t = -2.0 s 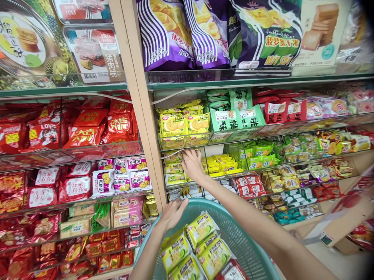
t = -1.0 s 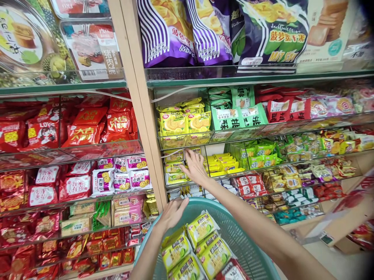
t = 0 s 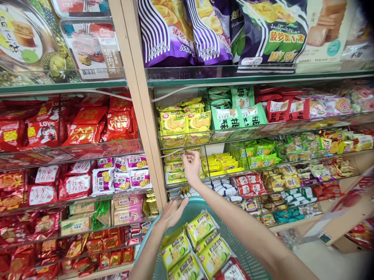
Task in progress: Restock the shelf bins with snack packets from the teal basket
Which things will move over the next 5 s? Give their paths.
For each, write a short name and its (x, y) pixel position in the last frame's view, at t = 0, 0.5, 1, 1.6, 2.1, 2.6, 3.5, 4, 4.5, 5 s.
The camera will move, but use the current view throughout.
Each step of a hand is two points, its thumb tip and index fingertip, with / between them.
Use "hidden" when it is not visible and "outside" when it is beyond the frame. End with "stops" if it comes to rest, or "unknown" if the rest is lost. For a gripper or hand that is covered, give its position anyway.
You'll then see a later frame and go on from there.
teal plastic basket: (205, 251) (204, 251) (204, 252) (205, 253) (205, 254) (205, 255) (205, 255) (206, 258) stops
yellow snack packet: hidden hidden hidden (175, 158) (175, 158) (175, 156) (182, 160) (192, 167) (193, 164) (191, 161)
right hand: (184, 154)/(187, 152) (182, 149)/(184, 149) (181, 149)/(181, 151) (184, 151)/(183, 153) (185, 154)/(186, 157) (186, 155)/(188, 159) (195, 162)/(198, 166) (205, 173)/(209, 174) (202, 173)/(204, 163) (197, 170)/(199, 160)

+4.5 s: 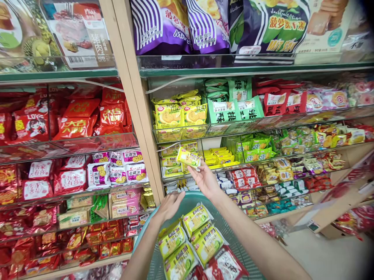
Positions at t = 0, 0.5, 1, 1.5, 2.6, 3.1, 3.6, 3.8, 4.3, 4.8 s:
teal plastic basket: (200, 247) (201, 248) (201, 247) (204, 252) (201, 249) (201, 248) (201, 246) (202, 244) (200, 239) (200, 239)
yellow snack packet: (189, 158) (188, 155) (183, 156) (183, 236) (176, 258) (174, 260) (178, 254) stops
right hand: (198, 166)/(200, 157) (194, 164)/(195, 154) (189, 158)/(192, 156) (187, 234)/(184, 218) (184, 270)/(181, 262) outside/(184, 269) (178, 191)/(170, 179) (177, 163)/(174, 151) (171, 152)/(175, 147) (171, 157)/(171, 148)

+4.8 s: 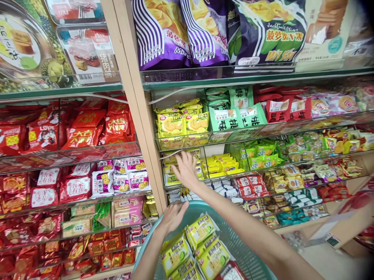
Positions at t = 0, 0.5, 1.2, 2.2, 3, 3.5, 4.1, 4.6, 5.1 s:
right hand: (174, 165)/(174, 156) (164, 163)/(167, 155) (160, 160)/(164, 158) (166, 156)/(168, 156) (170, 162)/(174, 155) (178, 161)/(179, 153) (181, 150)/(182, 145) (182, 151)/(178, 149) (182, 151)/(180, 145)

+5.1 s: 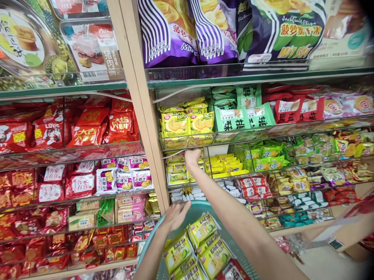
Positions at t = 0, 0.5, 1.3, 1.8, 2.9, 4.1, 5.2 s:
teal plastic basket: (206, 254) (208, 254) (207, 256) (209, 261) hidden (210, 266) (207, 263)
yellow snack packet: hidden hidden (177, 157) (179, 157) (205, 220) (183, 252) (177, 256)
right hand: (185, 150)/(183, 144) (184, 150)/(183, 150) (187, 152)/(189, 156) (191, 157)/(194, 156) (219, 220)/(212, 204) (190, 254)/(183, 240) (184, 246)/(185, 245)

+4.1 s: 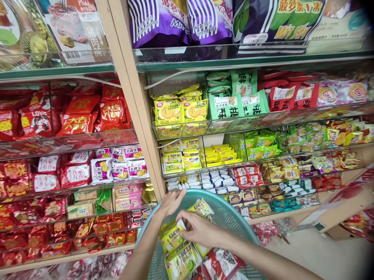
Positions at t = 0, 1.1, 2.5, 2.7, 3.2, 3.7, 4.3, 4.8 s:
teal plastic basket: (202, 245) (200, 243) (200, 243) (200, 243) (199, 240) stops
yellow snack packet: (177, 234) (172, 238) (169, 240) (172, 238) stops
right hand: (183, 235)/(177, 224) (178, 229)/(179, 228) (170, 251)/(167, 234) (173, 226)/(168, 216) (182, 149)/(180, 144) (181, 142)/(179, 144) (180, 141)/(181, 146) (188, 149)/(189, 151)

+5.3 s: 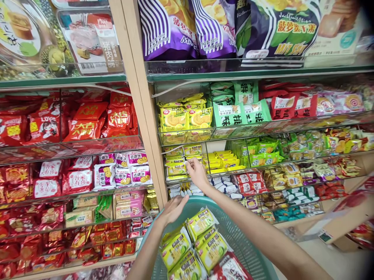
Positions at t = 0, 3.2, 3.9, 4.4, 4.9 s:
right hand: (187, 162)/(187, 166) (186, 148)/(186, 149) (186, 148)/(187, 147) (189, 152)/(188, 153) (263, 226)/(260, 221)

